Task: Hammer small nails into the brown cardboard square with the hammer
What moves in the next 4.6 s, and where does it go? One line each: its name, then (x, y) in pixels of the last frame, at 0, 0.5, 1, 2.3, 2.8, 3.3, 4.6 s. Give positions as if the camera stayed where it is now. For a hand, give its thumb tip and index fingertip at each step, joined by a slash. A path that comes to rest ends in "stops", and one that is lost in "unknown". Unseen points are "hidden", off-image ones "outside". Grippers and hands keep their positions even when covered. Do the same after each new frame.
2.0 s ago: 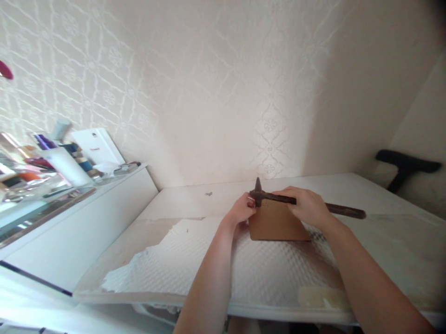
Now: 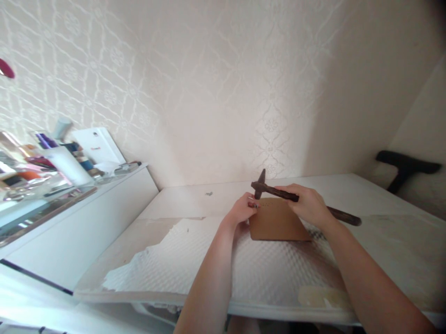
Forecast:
hammer with dark wooden handle: (289, 196) (300, 193) (292, 195) (289, 197) (288, 197) (290, 196) (288, 200)
left hand: (254, 212)/(257, 201) (256, 204)/(255, 198) (257, 206)/(255, 199) (251, 203)/(255, 199) (252, 203)/(255, 200) (257, 206)/(255, 199) (256, 208)/(255, 200)
right hand: (290, 199)/(275, 189) (300, 195)/(295, 183) (291, 198)/(283, 185) (289, 201)/(274, 193) (289, 201)/(273, 193) (290, 198)/(275, 190) (290, 201)/(273, 194)

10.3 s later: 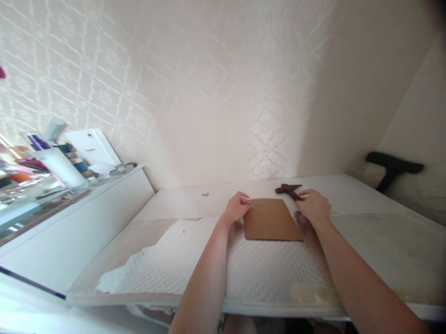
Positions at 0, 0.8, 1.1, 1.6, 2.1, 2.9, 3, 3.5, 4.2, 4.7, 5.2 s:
small metal nail: hidden hidden hidden hidden hidden hidden (210, 187) (255, 189) (250, 198) (252, 203) (252, 203)
left hand: (247, 208)/(248, 199) (220, 188)/(222, 187) (205, 189)/(206, 189) (206, 194)/(207, 194) (206, 192)/(206, 194) (206, 187)/(207, 189) (209, 186)/(210, 188) (253, 192)/(255, 191) (249, 198)/(251, 197) (252, 204)/(254, 204) (252, 204)/(253, 204)

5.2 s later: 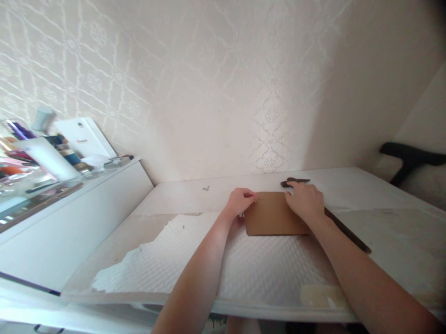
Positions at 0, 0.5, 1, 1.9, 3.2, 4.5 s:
hammer with dark wooden handle: (326, 212) (303, 191) (299, 185) (294, 184) (285, 190) (286, 190)
right hand: (289, 192)/(288, 185) (309, 196)/(306, 186) (301, 190)/(298, 177) (293, 189)/(287, 174) (289, 194)/(273, 186) (289, 195)/(273, 186)

